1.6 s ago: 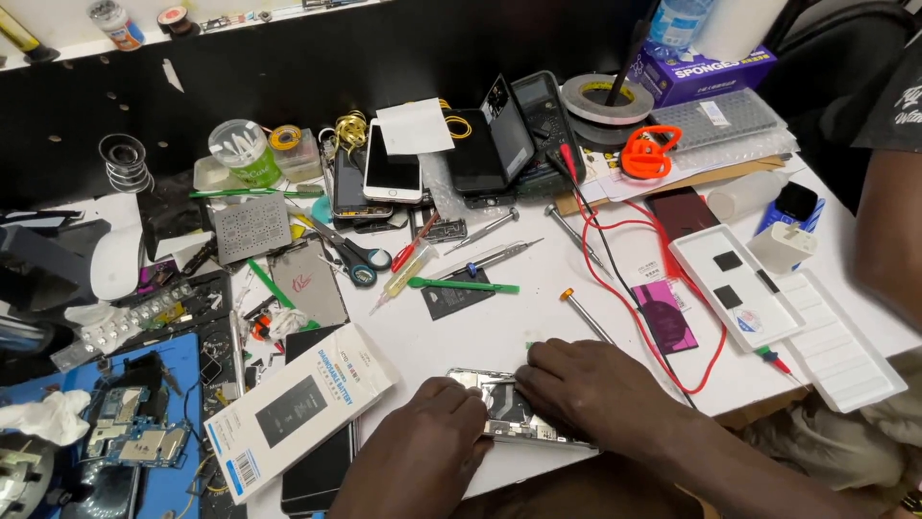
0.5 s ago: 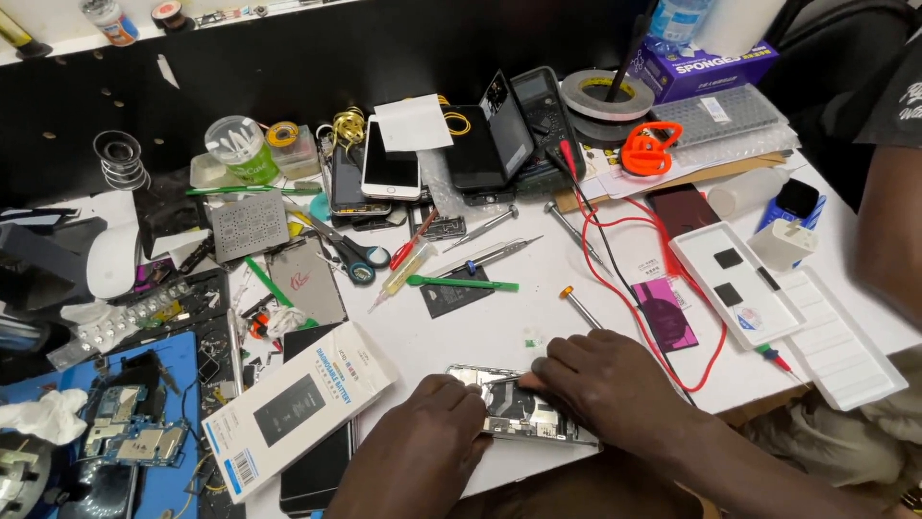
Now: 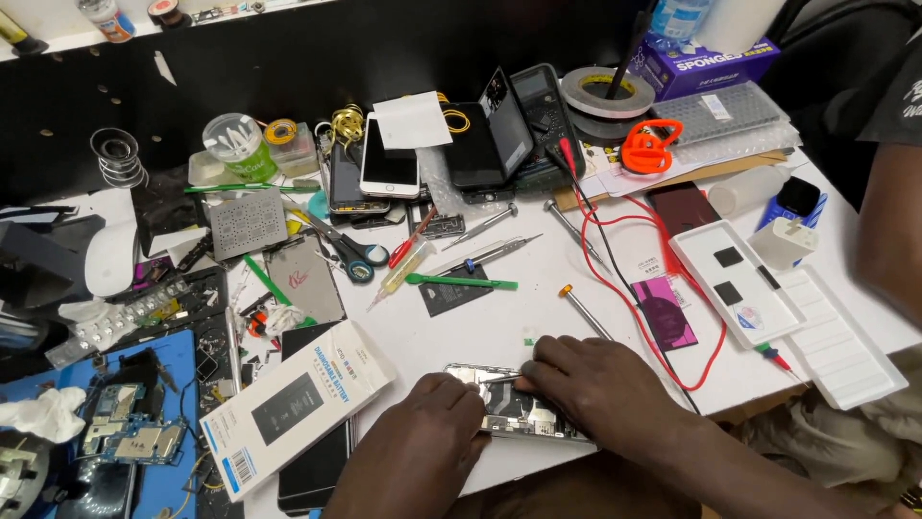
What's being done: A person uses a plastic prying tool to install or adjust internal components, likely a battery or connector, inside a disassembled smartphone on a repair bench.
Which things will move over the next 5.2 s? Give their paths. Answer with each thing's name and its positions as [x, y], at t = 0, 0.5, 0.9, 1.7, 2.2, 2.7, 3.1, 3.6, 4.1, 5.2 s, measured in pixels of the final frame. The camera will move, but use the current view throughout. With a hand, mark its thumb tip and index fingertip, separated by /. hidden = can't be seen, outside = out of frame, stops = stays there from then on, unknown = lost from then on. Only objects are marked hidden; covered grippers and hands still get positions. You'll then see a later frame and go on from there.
right hand: [521, 382]/[542, 381] [546, 385]/[525, 368] [542, 385]/[521, 367] [544, 386]/[526, 370] [546, 386]/[520, 374] [538, 383]/[532, 376] [546, 389]/[528, 373] [538, 386]/[538, 382] [547, 394]/[524, 380] [548, 391]/[527, 377]

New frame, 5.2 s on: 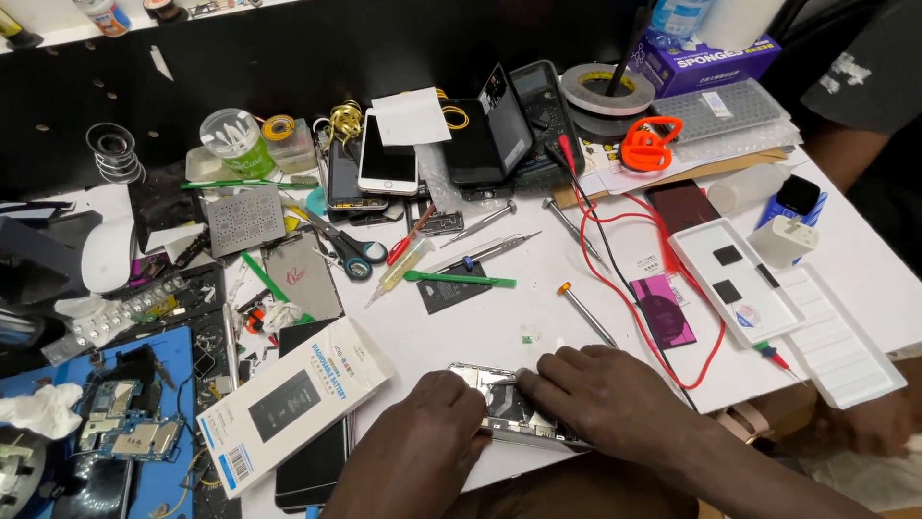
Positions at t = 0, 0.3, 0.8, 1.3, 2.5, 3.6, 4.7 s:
right hand: [546, 389]/[525, 374] [547, 394]/[528, 377] [547, 396]/[531, 377] [535, 390]/[527, 374] [544, 385]/[520, 370] [539, 383]/[526, 375] [590, 325]/[584, 331]

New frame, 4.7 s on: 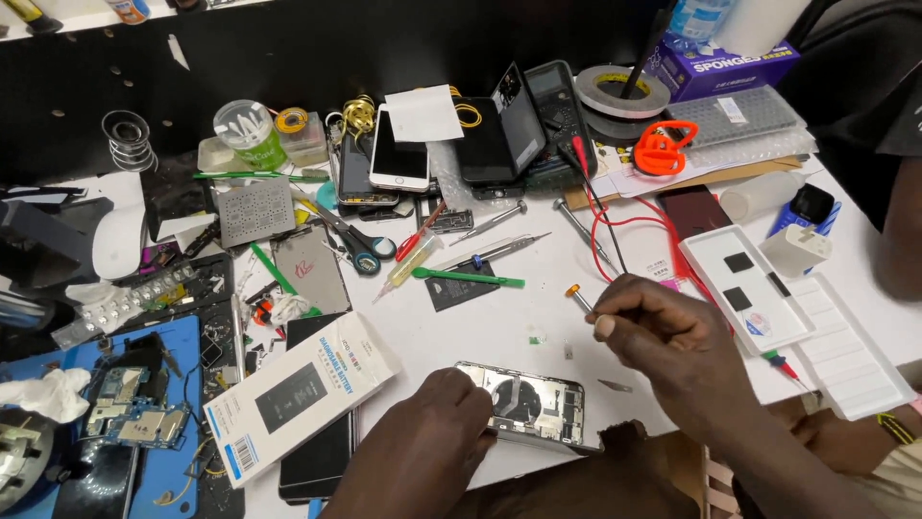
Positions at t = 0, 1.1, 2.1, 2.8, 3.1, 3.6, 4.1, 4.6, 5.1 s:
green plastic pry tool: [468, 277] [460, 278] [512, 328] [511, 327] [513, 325] [514, 324] [506, 329] [510, 324] [504, 330]
left hand: [484, 445]/[473, 432] [475, 444]/[469, 431] [477, 429]/[466, 427] stops
right hand: [600, 327]/[594, 333] [504, 290]/[487, 282] [498, 353]/[495, 346] [495, 354]/[493, 351] [497, 350]/[497, 344] [495, 350]/[495, 347] [492, 355]/[491, 353] [492, 352]/[492, 344] [490, 356]/[489, 355]

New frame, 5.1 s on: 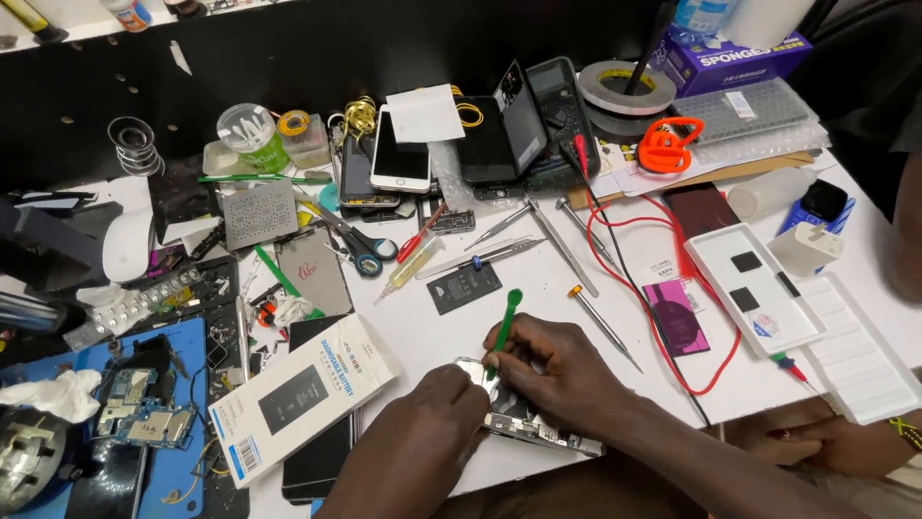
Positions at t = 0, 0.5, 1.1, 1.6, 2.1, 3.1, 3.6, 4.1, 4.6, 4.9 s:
green plastic pry tool: [503, 333] [510, 328] [508, 331] [506, 331] [499, 336] [515, 334] [535, 318] [488, 380] [494, 374] [535, 327]
right hand: [489, 359]/[488, 358] [494, 354]/[492, 349] [492, 357]/[491, 353] [490, 358]/[489, 355] [485, 365]/[484, 363] [499, 359]/[497, 355] [519, 342]/[518, 346] [495, 389]/[506, 393] [513, 387]/[517, 389] [522, 341]/[542, 350]

